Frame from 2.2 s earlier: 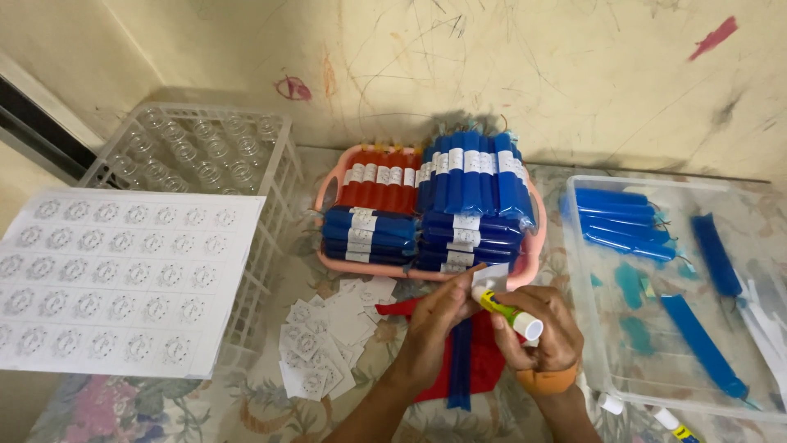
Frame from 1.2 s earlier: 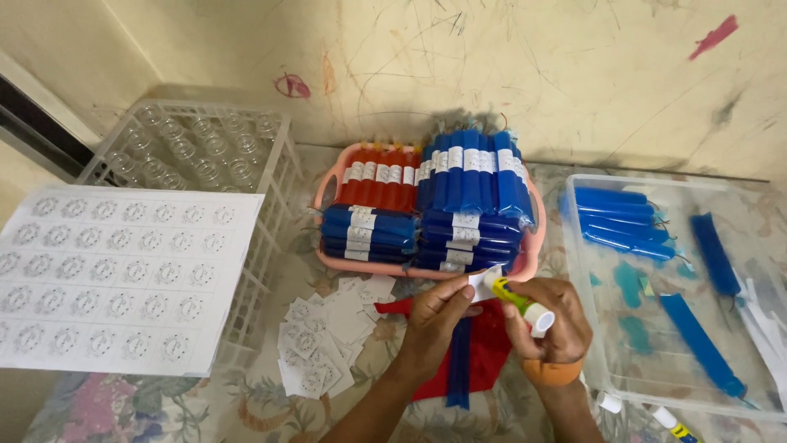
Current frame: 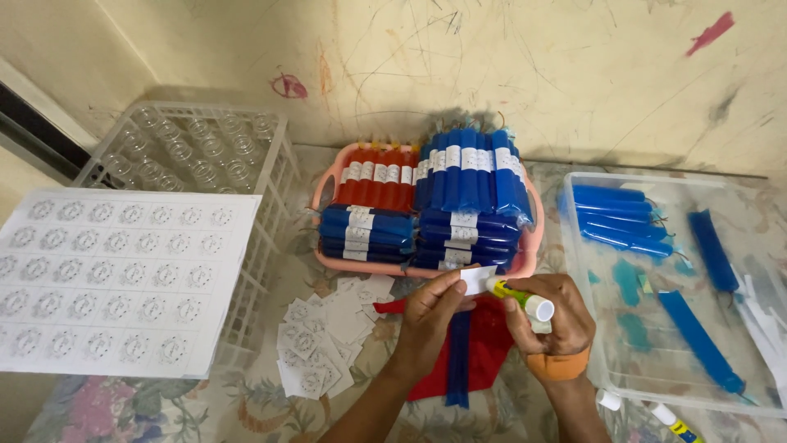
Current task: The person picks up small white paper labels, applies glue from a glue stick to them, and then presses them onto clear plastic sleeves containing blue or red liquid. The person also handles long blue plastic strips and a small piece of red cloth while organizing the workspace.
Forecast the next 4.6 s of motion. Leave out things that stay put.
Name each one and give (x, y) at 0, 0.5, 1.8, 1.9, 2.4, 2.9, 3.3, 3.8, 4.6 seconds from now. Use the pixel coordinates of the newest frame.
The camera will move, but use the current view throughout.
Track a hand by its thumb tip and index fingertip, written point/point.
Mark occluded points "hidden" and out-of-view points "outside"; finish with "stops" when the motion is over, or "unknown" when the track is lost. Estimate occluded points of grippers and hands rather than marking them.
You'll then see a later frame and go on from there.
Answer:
yellow and white glue stick: (520, 298) (496, 305) (508, 300) (521, 292) (513, 299) (522, 291) (522, 296) (508, 300) (569, 276)
small white paper label: (477, 279) (474, 270) (484, 276) (484, 279) (486, 281) (490, 289) (479, 277) (487, 277) (452, 263)
left hand: (463, 283)/(474, 266) (457, 280)/(467, 265) (469, 288)/(480, 274) (469, 288)/(474, 272) (472, 290)/(484, 273) (476, 292)/(496, 279) (463, 283)/(472, 265) (454, 281)/(484, 272) (439, 268)/(449, 254)
right hand: (510, 295)/(517, 282) (486, 299)/(494, 286) (497, 299)/(508, 283) (508, 291)/(521, 275) (502, 298)/(513, 281) (514, 290)/(524, 276) (511, 293)/(521, 279) (497, 296)/(507, 284) (557, 270)/(566, 262)

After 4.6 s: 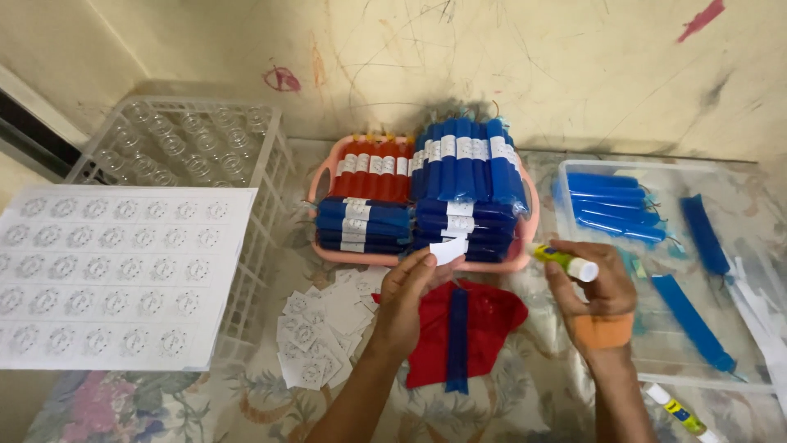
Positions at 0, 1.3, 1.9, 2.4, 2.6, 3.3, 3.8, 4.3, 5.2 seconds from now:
yellow and white glue stick: (563, 261) hidden (510, 312) stops
small white paper label: (448, 251) (507, 303) (503, 297) (464, 329) (461, 328) stops
left hand: (435, 256)/(445, 242) (496, 316)/(507, 269) (457, 269)/(469, 245) (448, 285)/(456, 270) (437, 313)/(443, 289) (444, 319)/(445, 292) (444, 318)/(445, 291) (447, 319)/(450, 303) (450, 324)/(448, 319)
right hand: (551, 255)/(560, 247) (511, 316)/(500, 299) (517, 302)/(516, 301) (474, 328)/(475, 331) (472, 326)/(475, 332) (471, 327)/(474, 332) (470, 328)/(474, 333) (469, 330)/(474, 333) (468, 330)/(469, 324)

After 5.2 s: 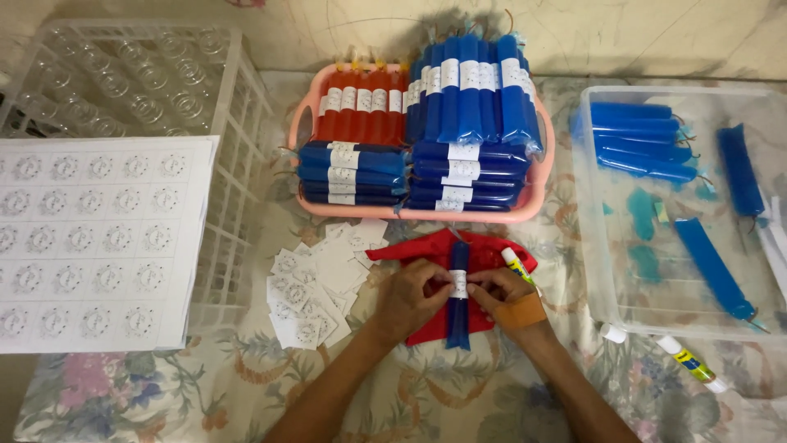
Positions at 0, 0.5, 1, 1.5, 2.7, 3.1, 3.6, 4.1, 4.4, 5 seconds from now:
small white paper label: (459, 284) (460, 285) (464, 279) (460, 275) (452, 259) (444, 261) (441, 261) (438, 259) (448, 264) (448, 265)
dark blue filled plastic sleeve: (459, 294) (460, 295) (465, 295) (462, 297) (455, 270) (449, 269) (446, 267) (443, 265) (452, 269) (452, 270)
left hand: (452, 284)/(449, 278) (449, 291)/(450, 288) (434, 281)/(449, 276) (445, 278)/(459, 255) (433, 261)/(439, 238) (430, 260)/(439, 241) (427, 258)/(439, 239) (424, 258)/(433, 237) (432, 262)/(440, 243) (433, 262)/(441, 247)
right hand: (471, 287)/(472, 280) (469, 285)/(472, 281) (455, 285)/(468, 275) (456, 280)/(442, 268) (445, 263)/(445, 250) (441, 272)/(450, 239) (444, 270)/(444, 248) (445, 275)/(452, 255) (441, 280)/(452, 254) (440, 289)/(456, 249)

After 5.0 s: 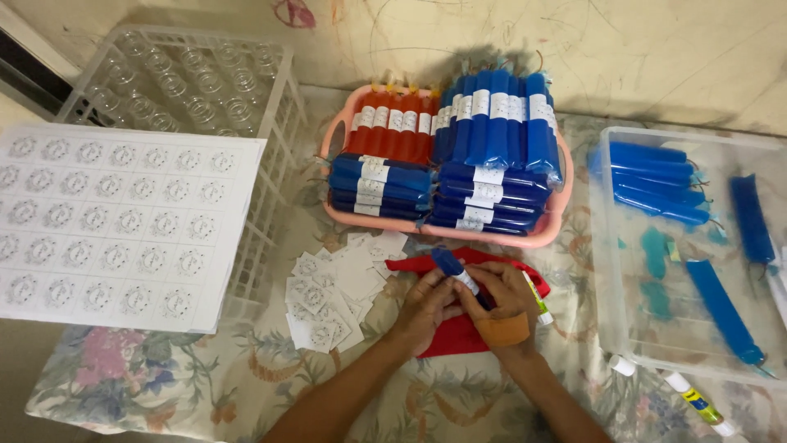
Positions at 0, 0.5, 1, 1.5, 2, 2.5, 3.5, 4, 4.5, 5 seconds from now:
small white paper label: (466, 282) (463, 280) (450, 282) (453, 289) (456, 293) (459, 297) (458, 290) (453, 280) stops
dark blue filled plastic sleeve: (470, 287) (467, 285) (448, 292) (449, 299) (449, 304) (453, 308) (453, 298) (447, 289) stops
left hand: (452, 277)/(460, 264) (449, 277)/(455, 265) (444, 270)/(454, 261) (448, 277)/(460, 281) (454, 283)/(467, 284) (458, 283)/(468, 291) (451, 280)/(465, 273) (444, 274)/(444, 254) stops
right hand: (456, 304)/(474, 267) (461, 316)/(479, 265) (451, 289)/(460, 280) (455, 289)/(478, 273) (453, 297)/(491, 248) (453, 315)/(495, 242) (474, 281)/(504, 245) (444, 290)/(454, 272) (446, 291)/(450, 277) (446, 293)/(447, 281)

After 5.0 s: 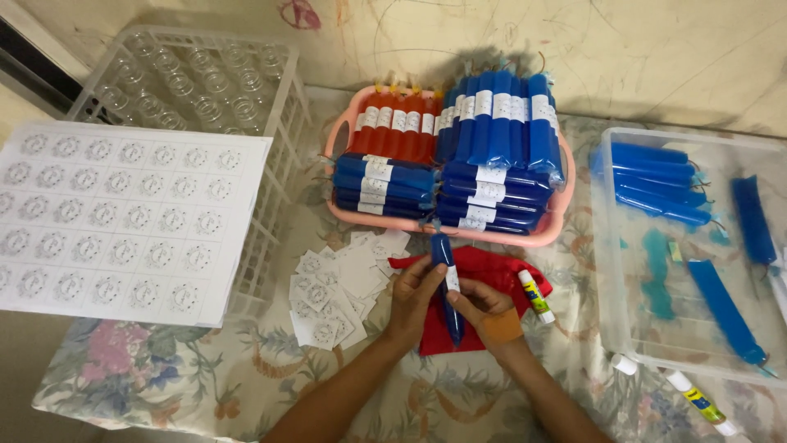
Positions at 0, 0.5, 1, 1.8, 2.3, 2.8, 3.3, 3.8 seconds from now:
small white paper label: (453, 279) (471, 273) (534, 96) (527, 102) stops
dark blue filled plastic sleeve: (448, 288) (473, 289) (536, 112) (527, 116) stops
left hand: (443, 266)/(444, 252) (425, 258)/(432, 239) (428, 261)/(430, 240) (426, 259)/(431, 239) (428, 258)/(431, 239) (431, 259)/(435, 240) (438, 267)/(428, 238) (438, 268)/(430, 239)
right hand: (448, 292)/(449, 280) (476, 290)/(469, 281) (526, 108)/(542, 107) (566, 95)/(561, 101) (555, 158)/(528, 136) (713, 227)/(709, 211) (648, 215)/(662, 197) (684, 208)/(693, 202)

